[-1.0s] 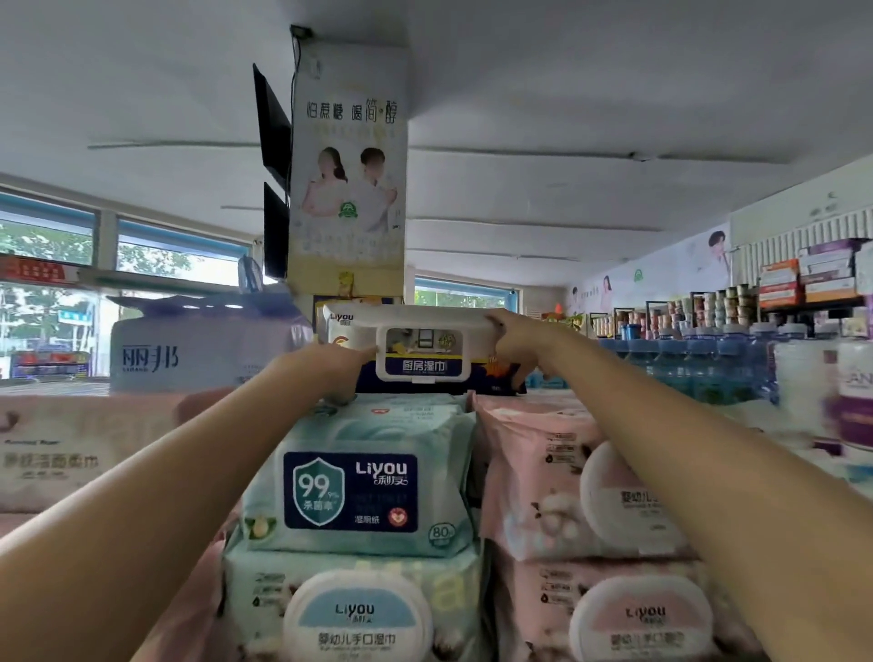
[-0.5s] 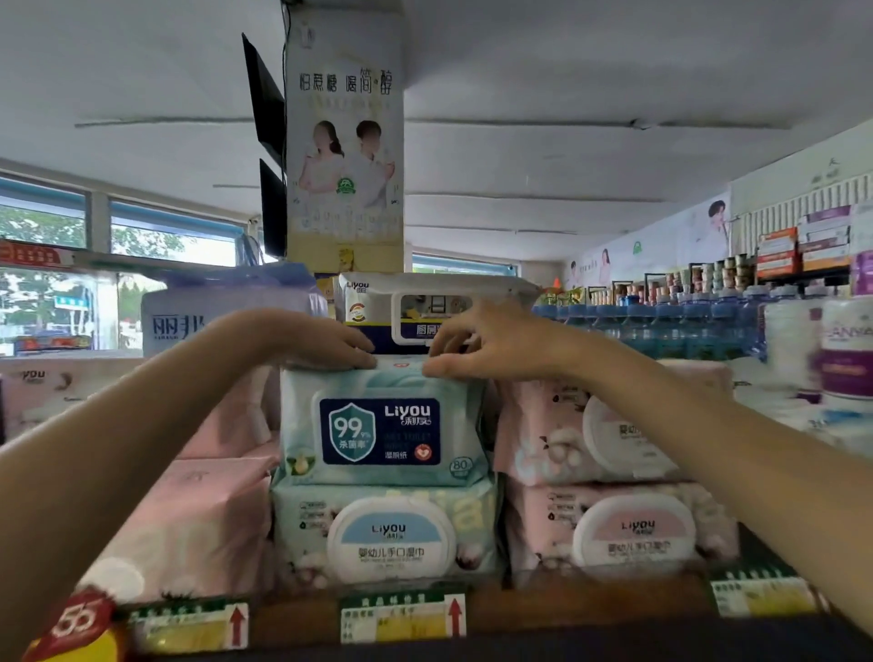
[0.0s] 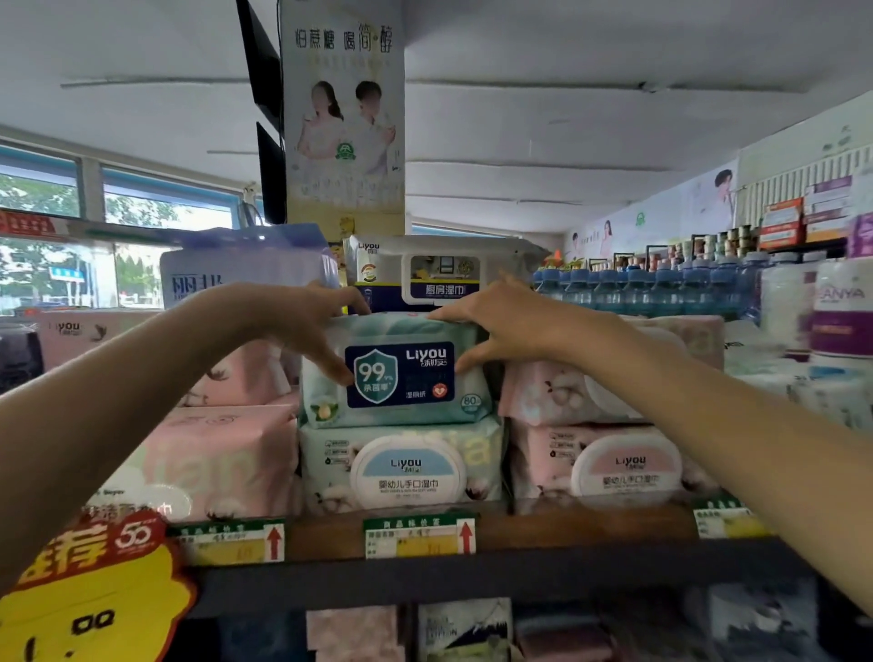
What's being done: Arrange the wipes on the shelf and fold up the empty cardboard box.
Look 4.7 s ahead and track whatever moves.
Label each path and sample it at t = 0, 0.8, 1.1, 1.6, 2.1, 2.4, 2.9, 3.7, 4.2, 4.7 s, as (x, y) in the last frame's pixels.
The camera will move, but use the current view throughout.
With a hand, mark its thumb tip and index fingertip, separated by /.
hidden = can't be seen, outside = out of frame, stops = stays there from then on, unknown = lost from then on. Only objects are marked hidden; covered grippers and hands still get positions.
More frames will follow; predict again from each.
teal 99% wipes pack: (397, 371) (374, 368) (374, 368) (374, 368) hidden hidden hidden hidden hidden hidden
small white wipes pack: hidden (767, 425) (767, 425) (767, 425) (789, 421) (782, 419) (801, 417) hidden hidden hidden
small white wipes pack: hidden (857, 424) (857, 424) (857, 424) outside (871, 422) hidden hidden hidden hidden
left hand: (346, 384)/(367, 315) (579, 388)/(549, 313) (567, 385)/(532, 312) (764, 388)/(770, 325) (792, 431)/(810, 404) (783, 429)/(798, 407) outside unknown
right hand: (446, 370)/(419, 310) (688, 382)/(662, 307) (671, 372)/(659, 309) (800, 342)/(779, 299) (822, 431)/(800, 353) (816, 428)/(795, 370) outside unknown

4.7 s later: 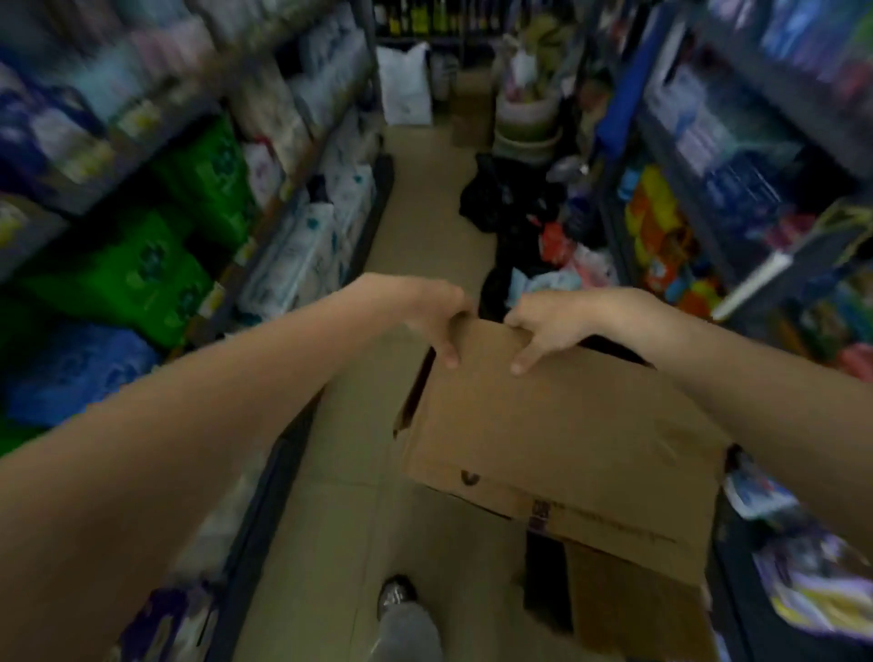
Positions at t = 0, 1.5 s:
empty cardboard box: (562, 450) outside
left hand: (458, 361)/(467, 318) outside
right hand: (504, 373)/(509, 352) outside

